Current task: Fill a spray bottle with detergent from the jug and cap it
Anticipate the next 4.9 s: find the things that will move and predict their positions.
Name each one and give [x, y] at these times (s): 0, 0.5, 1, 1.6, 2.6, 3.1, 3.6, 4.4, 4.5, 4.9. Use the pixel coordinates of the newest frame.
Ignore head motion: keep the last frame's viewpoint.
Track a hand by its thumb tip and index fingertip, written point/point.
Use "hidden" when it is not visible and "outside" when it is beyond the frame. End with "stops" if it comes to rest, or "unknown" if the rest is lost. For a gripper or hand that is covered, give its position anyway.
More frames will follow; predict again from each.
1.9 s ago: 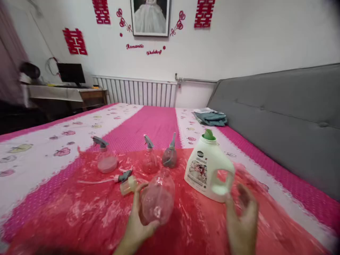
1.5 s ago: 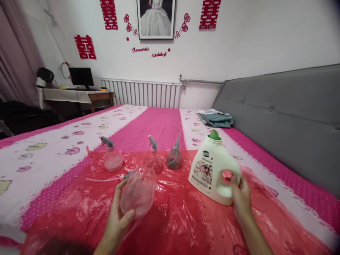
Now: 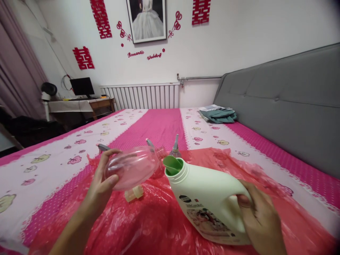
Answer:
clear pink bottle: [134, 167] [130, 165] [129, 160] [132, 156] [135, 153] [139, 148] [141, 147] [141, 147] [142, 147] [148, 145]
left hand: [123, 170]/[119, 154] [119, 164]/[119, 147] [122, 156]/[122, 141] [124, 150]/[125, 136] [130, 144]/[132, 133] [135, 140]/[137, 129] [138, 140]/[141, 127] [144, 138]/[146, 127] [146, 137]/[148, 127] [151, 141]/[156, 128]
right hand: [237, 191]/[233, 185] [233, 190]/[229, 183] stops

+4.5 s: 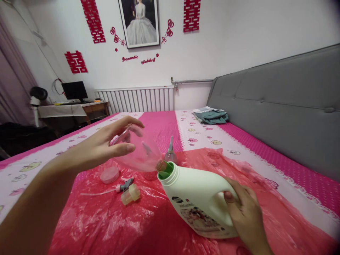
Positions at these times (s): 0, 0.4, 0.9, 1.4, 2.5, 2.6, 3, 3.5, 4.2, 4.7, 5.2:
clear pink bottle: [138, 150] [143, 148] [158, 149] [164, 146] [127, 213] [129, 218] [133, 222] [147, 224] [164, 221] [165, 219] [164, 218]
pale green detergent jug: [200, 199] [199, 200] [198, 201] [202, 201] [228, 189] [226, 180] [204, 173] stops
left hand: [141, 141]/[143, 131] [146, 144]/[150, 132] [160, 153]/[170, 134] [163, 153]/[177, 135] [123, 219]/[116, 197] [129, 228]/[117, 202] [135, 231]/[112, 205] [145, 243]/[134, 209] [161, 241]/[151, 203] [130, 183]/[126, 187] [128, 180]/[123, 182]
right hand: [224, 190]/[221, 182] [222, 190]/[219, 182] [222, 190]/[219, 182] [224, 191]/[222, 183] [251, 190]/[251, 196] [250, 183]/[249, 191] [219, 175]/[222, 179] [220, 176]/[229, 168] [166, 244]/[174, 206] [164, 233]/[173, 202] [163, 233]/[171, 200]

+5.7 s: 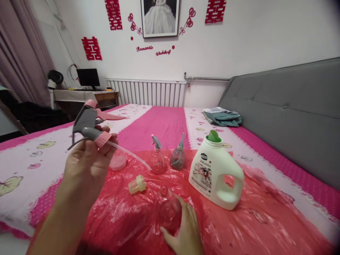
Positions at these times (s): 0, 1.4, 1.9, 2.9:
grey and pink spray head with tube: [89, 125] [161, 179] [160, 176] [152, 164]
left hand: [103, 137]/[101, 133] [167, 189]/[165, 185] [166, 186]/[165, 181] [159, 175]/[155, 166]
right hand: [169, 225]/[178, 197] [168, 223]/[175, 197] [166, 222]/[174, 195] [172, 231]/[190, 209]

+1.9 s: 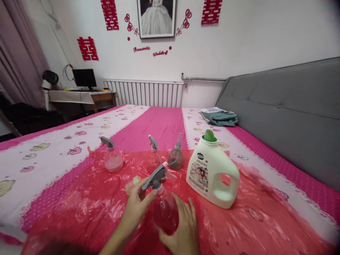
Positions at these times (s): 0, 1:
grey and pink spray head with tube: [156, 177] [148, 165]
left hand: [162, 187]/[162, 181] [155, 176]/[151, 167]
right hand: [163, 223]/[171, 195] [168, 233]/[186, 210]

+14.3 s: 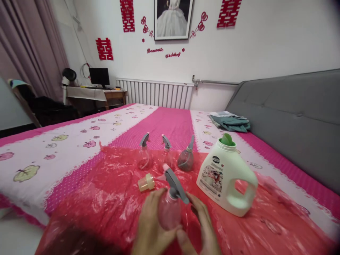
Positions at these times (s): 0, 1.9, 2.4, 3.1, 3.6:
spray bottle with pink liquid: [171, 204] [186, 202] [188, 208] [188, 206] [184, 205]
left hand: [174, 219]/[166, 190] [187, 194]/[188, 197] [189, 201]/[188, 195] [189, 195]/[189, 193] [186, 203]/[183, 196]

